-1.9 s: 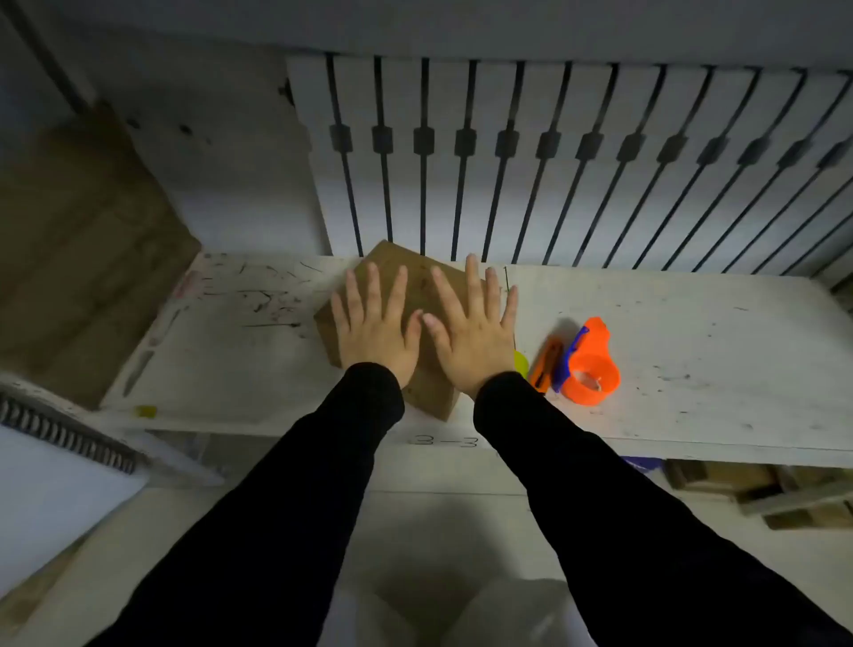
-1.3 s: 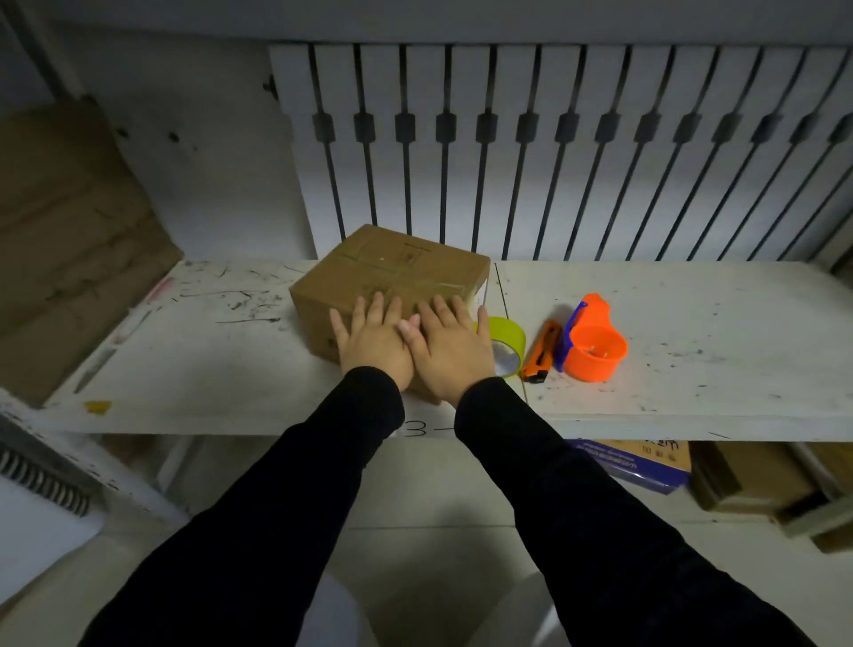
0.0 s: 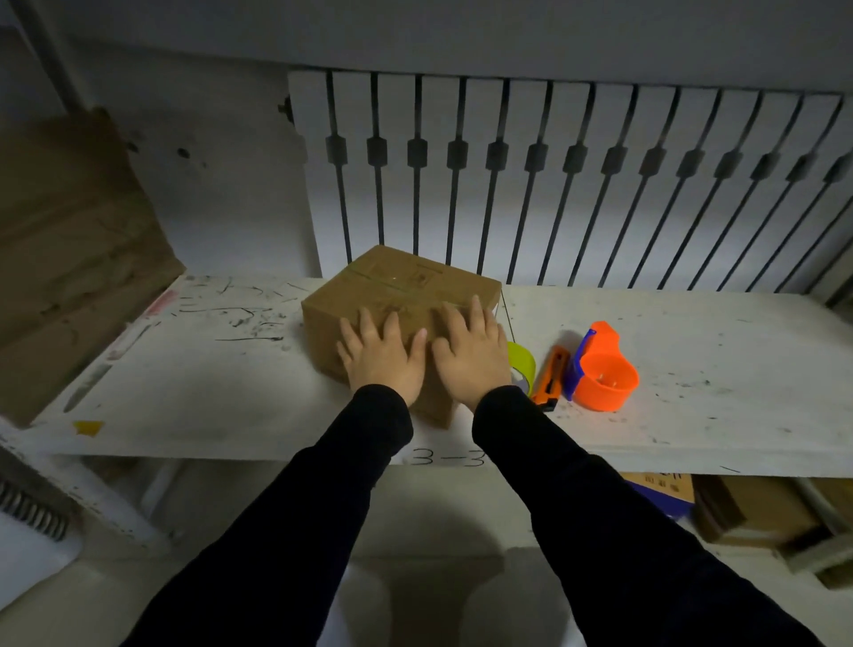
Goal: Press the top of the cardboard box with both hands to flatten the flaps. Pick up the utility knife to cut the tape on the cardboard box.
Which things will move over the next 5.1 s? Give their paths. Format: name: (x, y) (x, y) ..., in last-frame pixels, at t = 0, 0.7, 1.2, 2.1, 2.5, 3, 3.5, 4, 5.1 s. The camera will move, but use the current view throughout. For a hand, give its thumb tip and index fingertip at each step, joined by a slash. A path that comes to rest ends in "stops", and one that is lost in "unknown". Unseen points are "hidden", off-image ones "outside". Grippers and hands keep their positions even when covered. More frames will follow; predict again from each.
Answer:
brown cardboard box with white label: (400, 313) (402, 322) (392, 332) (417, 328) (418, 341) stops
yellow tape roll: (520, 367) (520, 367) (520, 367) (520, 367) (520, 367) (520, 367) (520, 367) hidden (430, 434)
orange utility knife: (550, 378) (550, 378) (550, 378) (550, 378) (550, 378) (558, 367) (542, 374) (552, 365) (454, 381)
left hand: (419, 329)/(390, 311) (428, 368)/(411, 330) (366, 371)/(370, 331) (407, 352)/(376, 322) (495, 347)/(480, 318) (505, 362)/(474, 339) (506, 367)/(476, 340) (506, 381)/(472, 333) (425, 415)/(394, 404)
right hand: (438, 334)/(446, 300) (418, 333)/(410, 353) (431, 354)/(444, 328) (459, 343)/(478, 332) (530, 358)/(535, 357) (548, 386)/(556, 380) (533, 381)/(527, 385) (550, 371)/(544, 376) (459, 384)/(456, 385)

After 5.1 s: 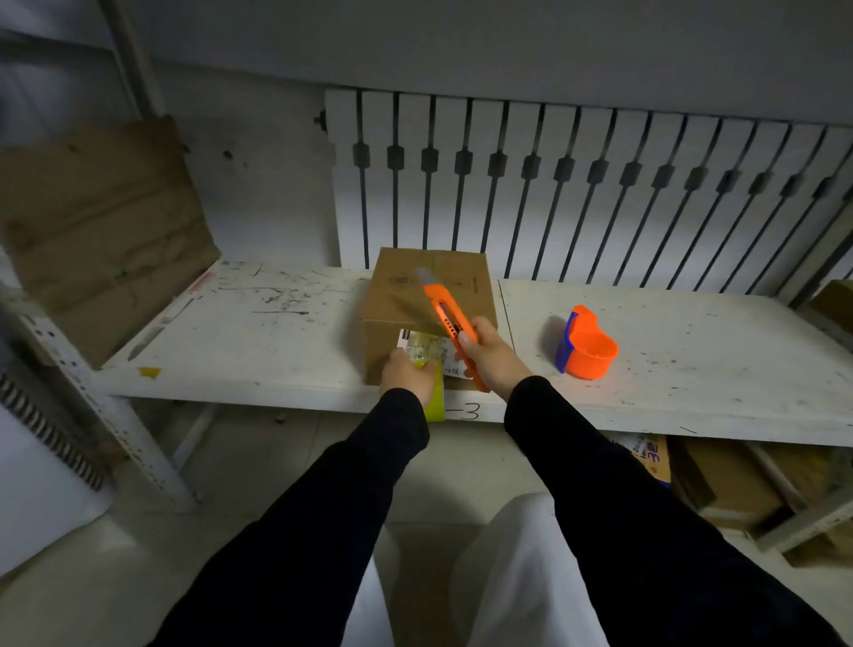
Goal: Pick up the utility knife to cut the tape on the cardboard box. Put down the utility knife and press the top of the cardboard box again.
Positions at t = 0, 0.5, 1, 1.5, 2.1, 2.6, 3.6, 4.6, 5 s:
yellow tape roll: (433, 394) (434, 392) (433, 392) (436, 392) (434, 411) (521, 400) (528, 348) (508, 350) (508, 350)
orange utility knife: (454, 328) (468, 337) (464, 344) (447, 344) (482, 351) (557, 359) (565, 361) (566, 372) (566, 372)
left hand: (431, 359)/(405, 355) (426, 360)/(425, 360) (412, 364)/(413, 362) (414, 360)/(418, 363) (404, 380)/(409, 385) (535, 389)/(520, 370) (525, 375)/(549, 340) (490, 315)/(496, 284) (414, 317)/(405, 300)
right hand: (458, 331)/(456, 334) (477, 339)/(478, 331) (475, 344)/(467, 332) (465, 339)/(461, 335) (495, 352)/(491, 340) (547, 383)/(554, 366) (557, 370)/(552, 374) (509, 316)/(508, 294) (427, 327)/(450, 300)

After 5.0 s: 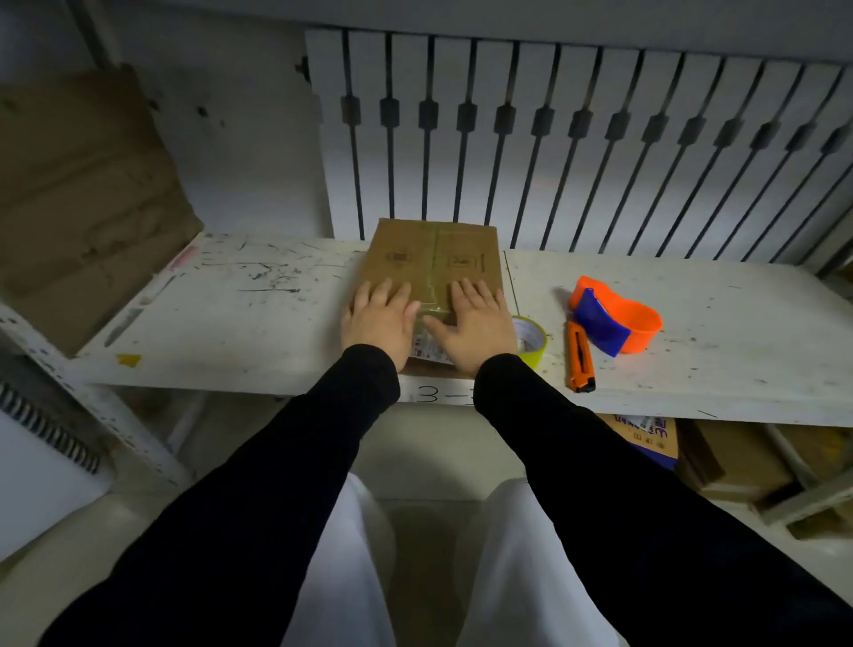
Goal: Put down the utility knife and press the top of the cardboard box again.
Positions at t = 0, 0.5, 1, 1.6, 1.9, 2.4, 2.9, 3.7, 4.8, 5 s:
brown cardboard box with white label: (431, 291) (431, 291) (431, 291) (431, 291) (426, 293) (389, 294) (382, 295) stops
yellow tape roll: (526, 343) (526, 343) (526, 343) (526, 343) (526, 343) (526, 343) (526, 343) (531, 331) (551, 340) (550, 355)
left hand: (412, 299)/(402, 279) (417, 321)/(402, 284) (410, 345)/(404, 282) (411, 311)/(405, 281) (387, 317)/(402, 280) (361, 340)/(352, 274) (509, 329)/(525, 280) (533, 345)/(532, 346) (544, 329)/(530, 319) (547, 337)/(539, 327)
right hand: (427, 310)/(453, 278) (430, 315)/(456, 307) (409, 324)/(450, 292) (428, 315)/(448, 289) (447, 336)/(454, 276) (427, 333)/(450, 284) (515, 337)/(523, 304) (551, 355)/(555, 318) (547, 305)/(537, 306) (551, 307)/(536, 309)

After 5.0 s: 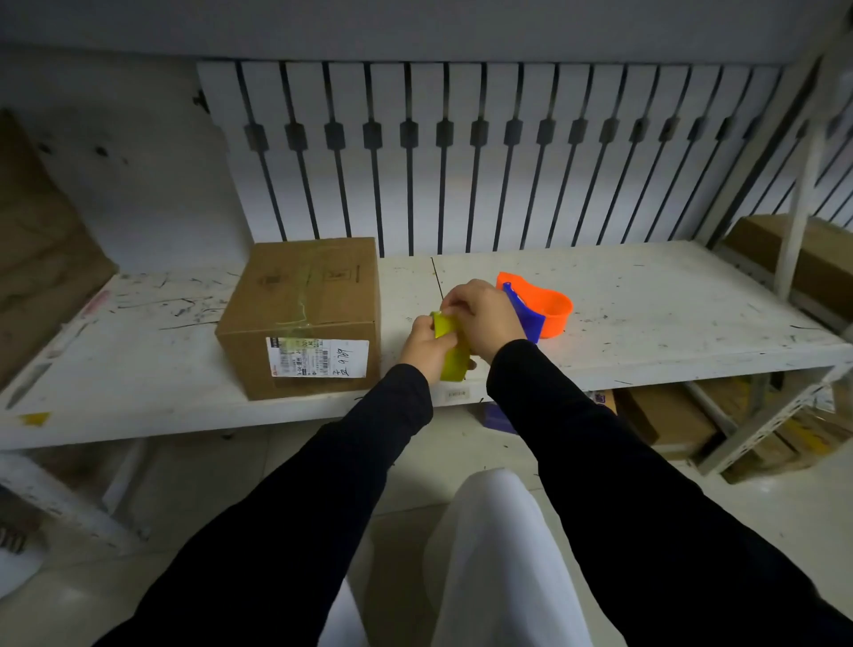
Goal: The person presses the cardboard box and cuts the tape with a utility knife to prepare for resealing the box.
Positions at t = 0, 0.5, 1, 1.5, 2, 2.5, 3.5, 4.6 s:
yellow tape roll: (450, 347) (441, 377) (453, 379) (449, 391) (444, 386) (442, 381) (446, 374) (431, 368)
left hand: (457, 332)/(450, 323) (449, 342)/(447, 356) (462, 354)/(469, 363) (461, 356)/(432, 351) (430, 320)/(446, 332) (424, 321)/(440, 327) (419, 315)/(422, 322) (422, 311)/(424, 315)
right hand: (456, 304)/(445, 307) (449, 306)/(441, 304) (465, 300)/(458, 305) (447, 295)/(441, 299) (442, 314)/(427, 300) (446, 316)/(465, 292) (457, 318)/(446, 306) (458, 307)/(447, 310)

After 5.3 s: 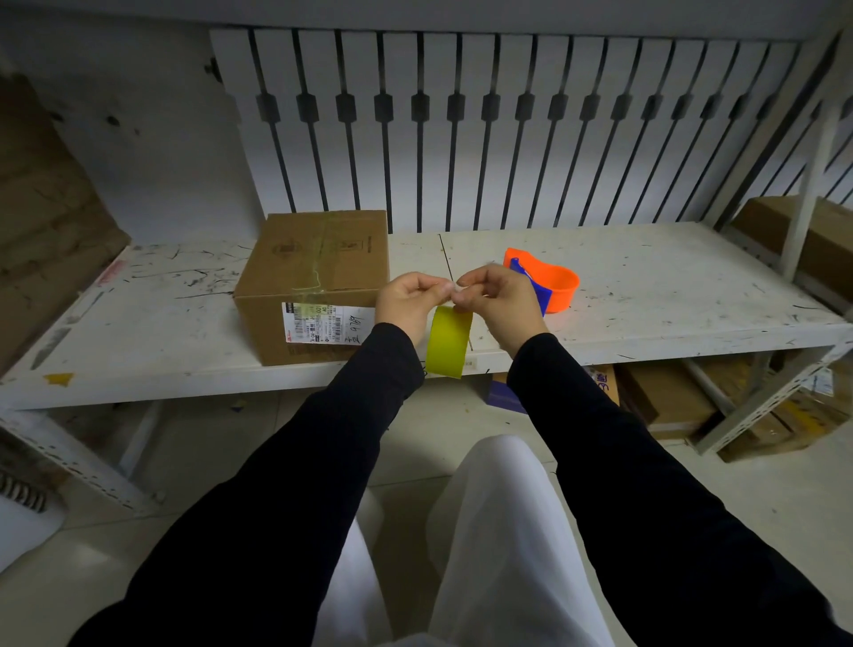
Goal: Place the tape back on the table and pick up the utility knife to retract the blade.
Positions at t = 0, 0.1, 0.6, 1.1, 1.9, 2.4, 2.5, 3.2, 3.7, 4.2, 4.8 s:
yellow tape roll: (448, 340) (446, 340) (458, 339) (464, 320) (471, 319) (518, 290) (536, 289) (601, 281) (580, 298) (568, 305) (569, 308)
orange utility knife: (507, 332) (507, 332) (507, 332) (507, 332) (507, 332) (507, 332) (507, 332) (507, 332) (507, 332) (507, 332) (475, 316)
orange and blue tape dispenser: (544, 282) (544, 282) (544, 282) (544, 282) (544, 282) (544, 282) (544, 282) (553, 266) (539, 283) (533, 285) (521, 292)
left hand: (448, 286)/(452, 288) (448, 288)/(447, 288) (466, 271)/(448, 307) (476, 307)/(472, 306) (482, 309)/(478, 311) (539, 305)/(528, 292) (542, 304)/(534, 284) (561, 306)/(561, 289) (542, 307)/(531, 305) (532, 322)/(519, 287) (489, 340)/(468, 323)
right hand: (454, 289)/(459, 285) (455, 292)/(457, 284) (470, 275)/(469, 275) (474, 263)/(476, 273) (473, 272)/(475, 276) (523, 279)/(533, 278) (536, 285)/(561, 286) (590, 294)/(592, 292) (567, 307)/(568, 299) (559, 313)/(567, 301) (555, 283)/(555, 264)

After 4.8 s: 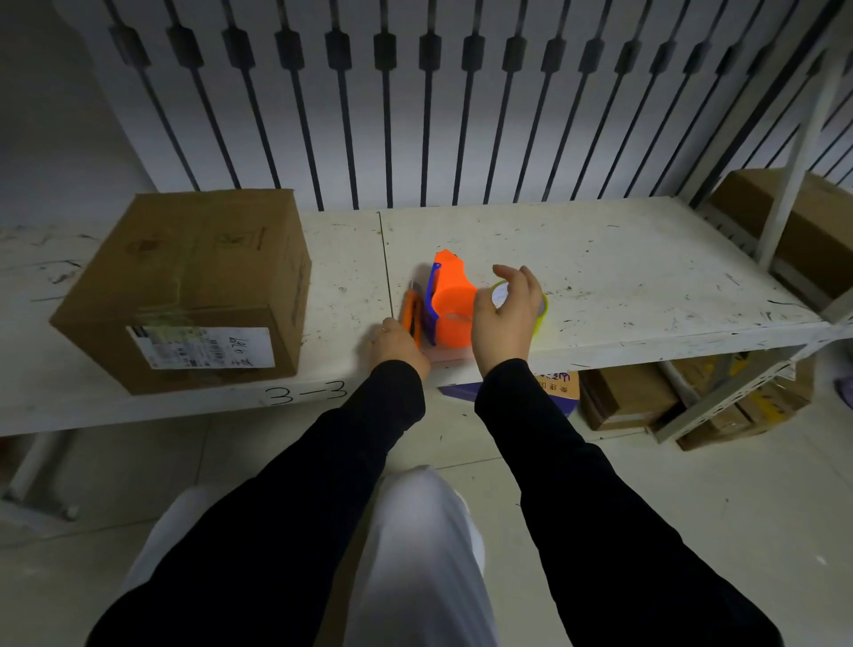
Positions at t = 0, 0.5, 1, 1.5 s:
orange utility knife: (411, 317) (398, 276) (371, 276) (373, 266)
left hand: (417, 355)/(396, 332) (409, 317)/(394, 304) (345, 321)/(356, 317) (348, 298)/(373, 299)
right hand: (492, 291)/(494, 266) (385, 277)/(389, 285) (341, 319)/(330, 293) (349, 301)/(344, 290)

